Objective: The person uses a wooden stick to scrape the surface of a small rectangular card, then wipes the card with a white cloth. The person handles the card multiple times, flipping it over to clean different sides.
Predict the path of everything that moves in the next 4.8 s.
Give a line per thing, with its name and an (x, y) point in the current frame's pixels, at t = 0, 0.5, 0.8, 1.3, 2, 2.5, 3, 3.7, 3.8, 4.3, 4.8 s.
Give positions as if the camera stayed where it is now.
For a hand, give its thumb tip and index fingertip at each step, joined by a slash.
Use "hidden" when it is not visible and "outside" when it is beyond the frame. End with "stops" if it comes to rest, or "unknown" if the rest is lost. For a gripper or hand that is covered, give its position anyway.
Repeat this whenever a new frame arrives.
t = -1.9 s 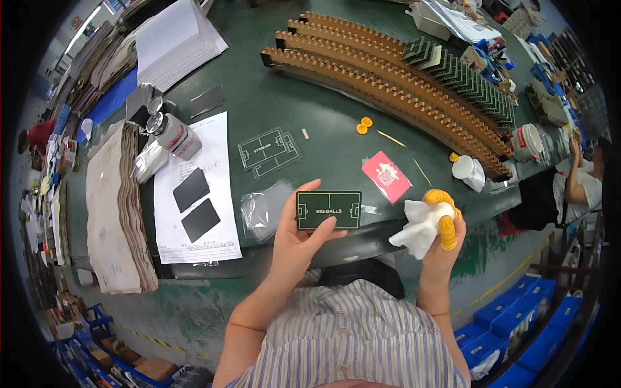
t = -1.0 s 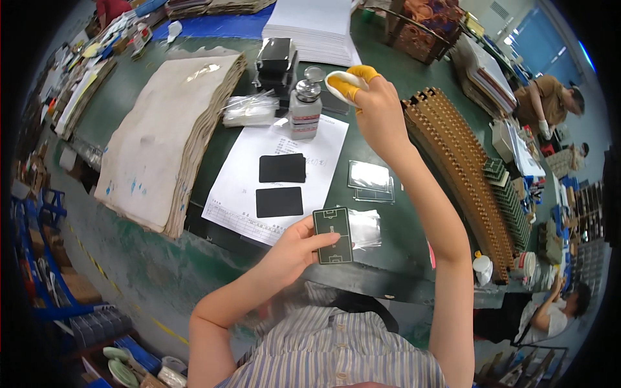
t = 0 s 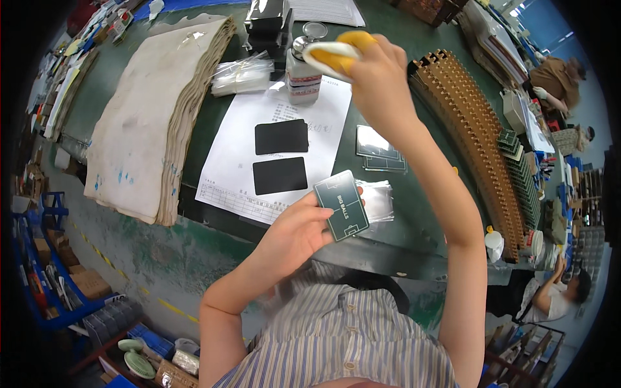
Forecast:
green soccer-pitch card with cream back: (342, 206) (362, 206) (372, 214) (391, 224) (401, 235) (401, 242) (400, 247) (398, 261) (398, 256) (400, 247) (410, 245)
white cloth: (329, 57) (377, 246) (399, 248) (409, 249) (404, 247) (404, 241) (411, 239) (404, 237) (409, 235) (435, 237) (465, 230)
left hand: (331, 208)/(350, 184) (353, 205)/(371, 191) (365, 209)/(382, 198) (382, 209)/(400, 205) (377, 204)/(405, 222) (372, 202)/(404, 227) (396, 262)/(405, 232) (394, 266)/(403, 235) (395, 265)/(404, 233) (399, 261)/(407, 227) (405, 224)/(415, 221)
right hand: (352, 72)/(341, 63) (390, 257)/(394, 254) (405, 260)/(410, 256) (414, 262)/(420, 259) (414, 260)/(421, 255) (414, 256)/(418, 250) (416, 254)/(422, 246) (414, 253)/(418, 246) (417, 252)/(422, 245) (434, 246)/(440, 238) (458, 242)/(457, 227)

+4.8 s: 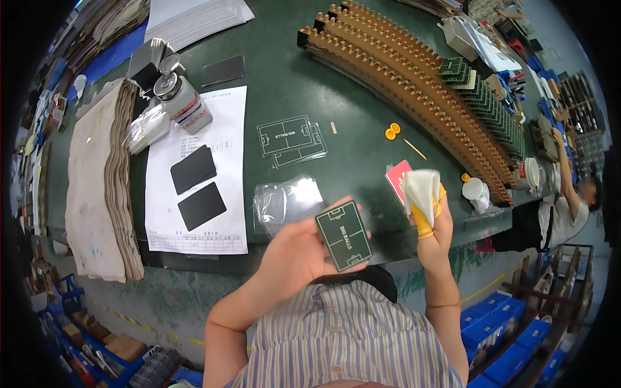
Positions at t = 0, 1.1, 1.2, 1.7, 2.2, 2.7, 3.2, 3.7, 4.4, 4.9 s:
green soccer-pitch card with cream back: (343, 236) (340, 237) (339, 239) (361, 231) (359, 236) (360, 250) (362, 243) (366, 246) (360, 235) (365, 234)
white cloth: (422, 192) (389, 223) (386, 223) (410, 220) (418, 236) (369, 231) (422, 200) (395, 226) (425, 216) (405, 228)
left hand: (318, 219)/(350, 203) (329, 244)/(343, 235) (329, 242)/(344, 236) (274, 207)/(316, 213) (356, 241)/(346, 212) (357, 252)/(347, 198) (360, 248)/(348, 199) (361, 251)/(353, 206) (359, 238)/(352, 210) (367, 235)/(358, 215)
right hand: (418, 209)/(410, 192) (370, 254)/(385, 209) (362, 254)/(381, 210) (386, 249)/(403, 213) (389, 244)/(403, 223) (378, 241)/(371, 229) (421, 220)/(416, 197) (401, 233)/(391, 221) (413, 234)/(414, 207) (405, 237)/(397, 224)

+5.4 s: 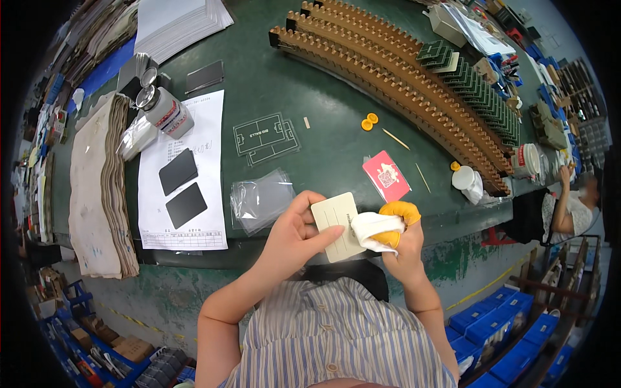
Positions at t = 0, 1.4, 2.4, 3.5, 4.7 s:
white cloth: (374, 230) (413, 218) (383, 243) (359, 246) (454, 193)
left hand: (341, 229)/(331, 209) (340, 236)/(338, 215) (339, 218)/(332, 186) (338, 218)/(330, 184) (344, 215)/(332, 179)
right hand: (379, 237)/(365, 227) (399, 221)/(400, 207) (378, 250)/(376, 241) (356, 250)/(364, 236) (456, 208)/(472, 199)

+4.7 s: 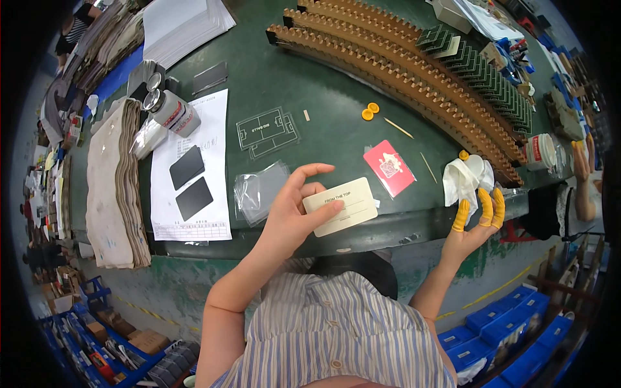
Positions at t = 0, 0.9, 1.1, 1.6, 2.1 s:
green soccer-pitch card with cream back: (341, 207) (348, 208) (348, 211) (344, 209) (349, 233)
left hand: (342, 205)/(331, 170) (349, 211)/(337, 171) (350, 212)/(338, 171) (346, 210)/(332, 170) (338, 263)/(340, 254)
right hand: (464, 200)/(482, 190) (366, 269)/(382, 259) (358, 256)/(372, 242) (389, 233)/(420, 209) (373, 263)/(402, 204)

